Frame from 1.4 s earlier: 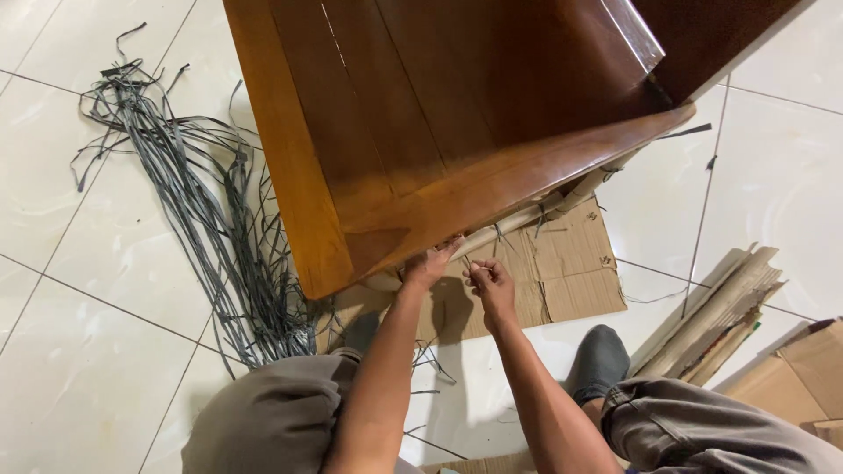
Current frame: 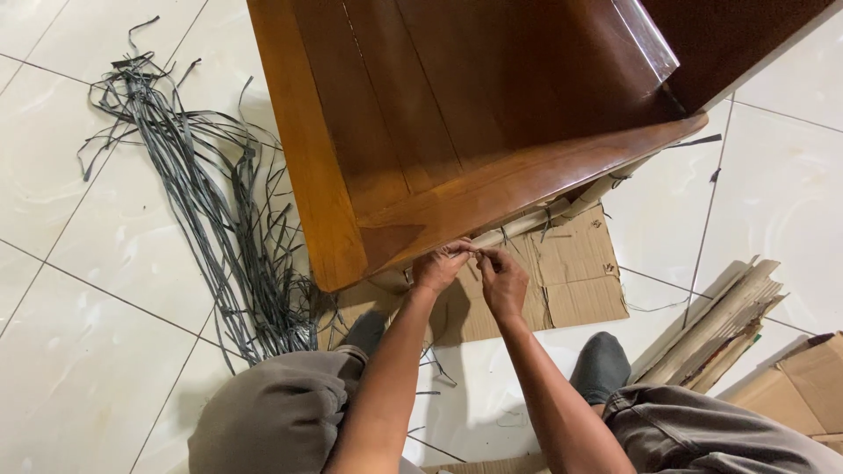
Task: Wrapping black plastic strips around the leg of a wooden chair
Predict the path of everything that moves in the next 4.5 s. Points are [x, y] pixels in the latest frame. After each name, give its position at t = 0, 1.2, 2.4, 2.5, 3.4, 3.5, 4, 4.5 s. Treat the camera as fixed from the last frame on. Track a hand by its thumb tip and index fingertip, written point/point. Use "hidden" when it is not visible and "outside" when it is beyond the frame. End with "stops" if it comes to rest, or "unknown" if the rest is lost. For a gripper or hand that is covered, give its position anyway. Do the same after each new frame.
left hand: [468, 255]/[474, 252] [472, 247]/[461, 239] [453, 242]/[452, 243] [460, 240]/[452, 237] [482, 240]/[469, 230] [477, 241]/[468, 231] [470, 248]/[459, 251] [463, 253]/[459, 250]

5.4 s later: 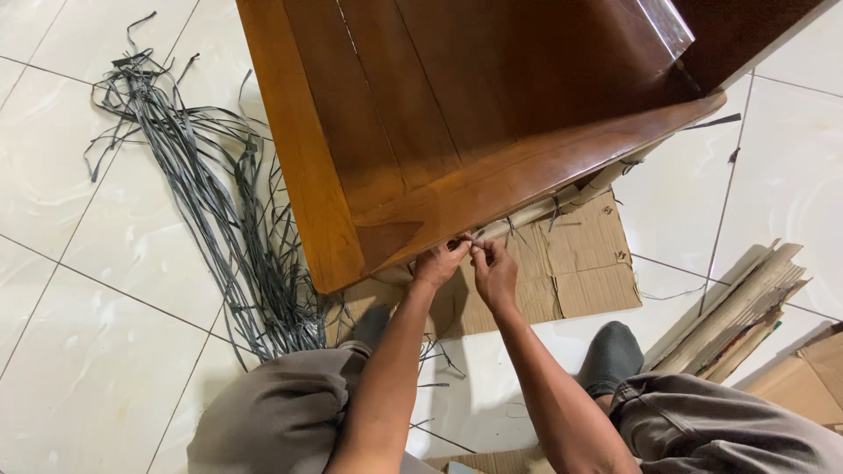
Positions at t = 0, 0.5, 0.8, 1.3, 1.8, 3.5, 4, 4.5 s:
black plastic strip: [473, 242] [473, 243] [473, 243] [473, 245] [474, 247] [455, 237] stops
black plastic strip: hidden hidden hidden hidden hidden hidden [412, 317] [395, 339]
left hand: [469, 245]/[463, 242] [474, 245]/[459, 247] [473, 246]/[462, 245] [468, 244]/[463, 240] [458, 244]/[463, 238] [447, 349]/[447, 348] unknown
right hand: [476, 248]/[475, 245] [475, 248]/[476, 245] [475, 249]/[475, 245] [476, 254]/[477, 251] [477, 257]/[478, 258] [454, 323]/[457, 323] [421, 313]/[424, 310] [406, 341]/[402, 333]

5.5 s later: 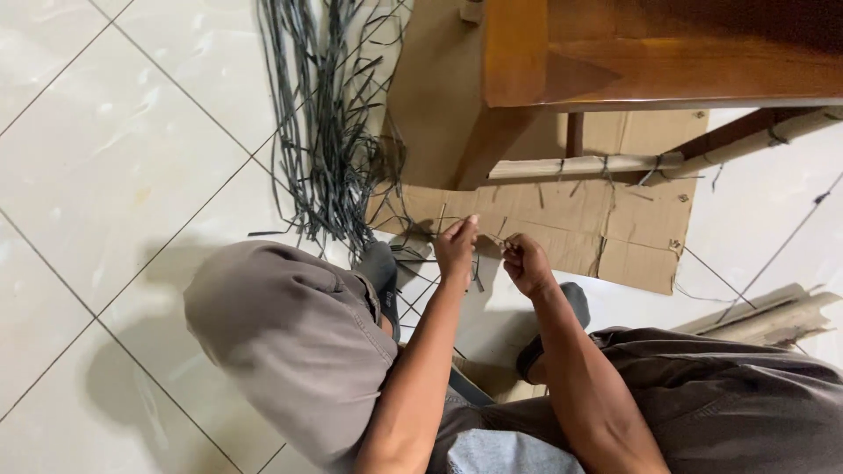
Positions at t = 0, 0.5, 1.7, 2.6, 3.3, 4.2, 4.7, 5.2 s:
black plastic strip: [489, 240] [494, 229] [532, 201] hidden hidden [525, 173] [519, 156] [521, 154]
left hand: [476, 217]/[477, 221] [497, 224]/[494, 226] [523, 169]/[532, 153] [525, 179]/[530, 145] [530, 165]/[520, 156] [520, 174]/[521, 171] [513, 176]/[517, 178] [522, 164]/[525, 174]
right hand: [512, 238]/[515, 243] [549, 229]/[548, 237] [535, 201]/[534, 206] [525, 173]/[522, 176] [528, 173]/[522, 174] [526, 174]/[521, 181] [518, 143]/[520, 147] [520, 142]/[525, 140]

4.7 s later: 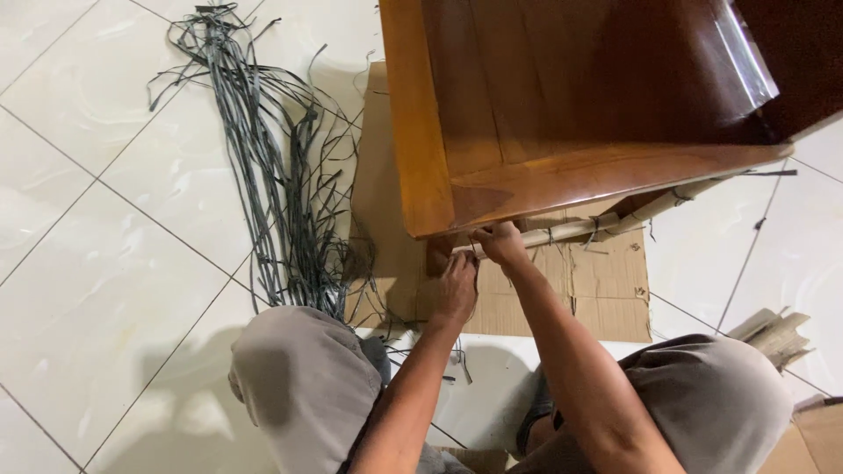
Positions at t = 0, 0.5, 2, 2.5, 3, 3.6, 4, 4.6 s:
black plastic strip: [473, 248] [474, 245] hidden [479, 269] [479, 268] [477, 266] [474, 267] [476, 260]
left hand: [470, 270]/[474, 272] [474, 260]/[479, 269] [489, 270]/[481, 263] [477, 273]/[476, 274] [478, 272]/[476, 275] [476, 281]/[478, 277] [473, 283]/[474, 281] [470, 271]/[469, 278]
right hand: [470, 234]/[474, 235] [474, 229]/[477, 227] [487, 268]/[483, 273] [488, 278]/[487, 284] [486, 287]/[485, 297] [478, 263]/[479, 269] [474, 257]/[474, 263] [478, 265]/[479, 269]

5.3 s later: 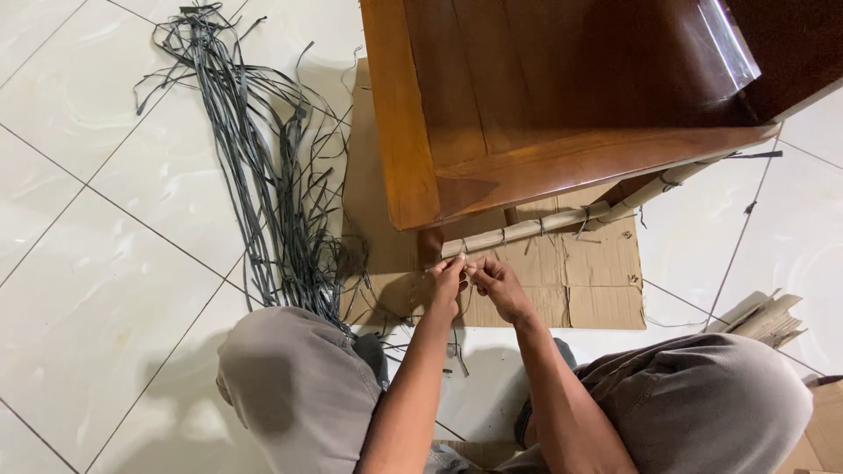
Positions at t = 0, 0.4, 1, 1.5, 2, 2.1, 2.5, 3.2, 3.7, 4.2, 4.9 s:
black plastic strip: [466, 262] [468, 261] [467, 246] [467, 248] [468, 244] [468, 244] [482, 245] [480, 245] [478, 243] stops
left hand: [463, 256]/[464, 262] [468, 256]/[468, 263] [464, 265]/[465, 267] [462, 263]/[463, 266] [474, 255]/[467, 258] [476, 254]/[467, 257] [475, 247]/[473, 241] [469, 252]/[471, 244] [467, 250]/[472, 237] [464, 255]/[468, 247] [477, 247]/[469, 250]
right hand: [468, 270]/[472, 272] [470, 276]/[471, 277] [466, 253]/[468, 258] [471, 252]/[469, 255] [471, 254]/[466, 255] [470, 253]/[466, 256] [479, 253]/[475, 254] [478, 251]/[480, 248] [476, 250]/[474, 249] stops

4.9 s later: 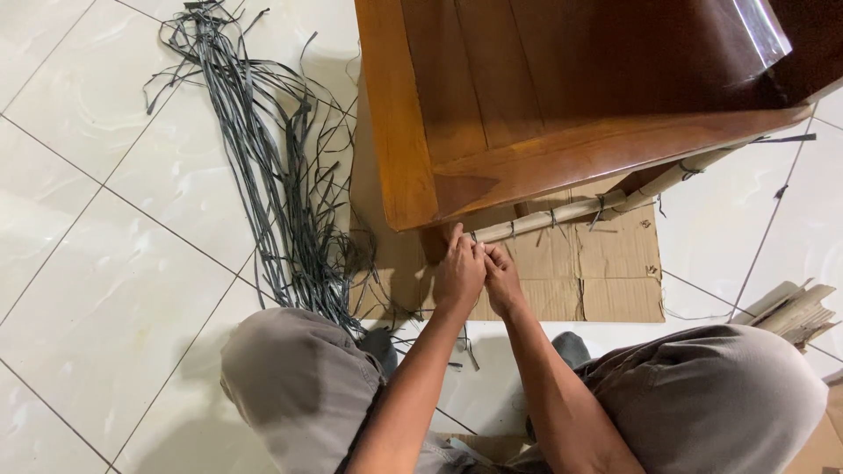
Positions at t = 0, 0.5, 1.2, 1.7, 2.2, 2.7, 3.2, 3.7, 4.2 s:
black plastic strip: [476, 240] [474, 239] [476, 244] [474, 244] [483, 248] [486, 255] [484, 252] [476, 243] [477, 241]
left hand: [479, 249]/[471, 252] [473, 250]/[470, 243] [473, 253]/[475, 248] [471, 255]/[471, 249] [480, 246]/[470, 234] [475, 230]/[472, 226] [477, 254]/[468, 229] [474, 248]/[469, 246] [470, 255]/[475, 235]

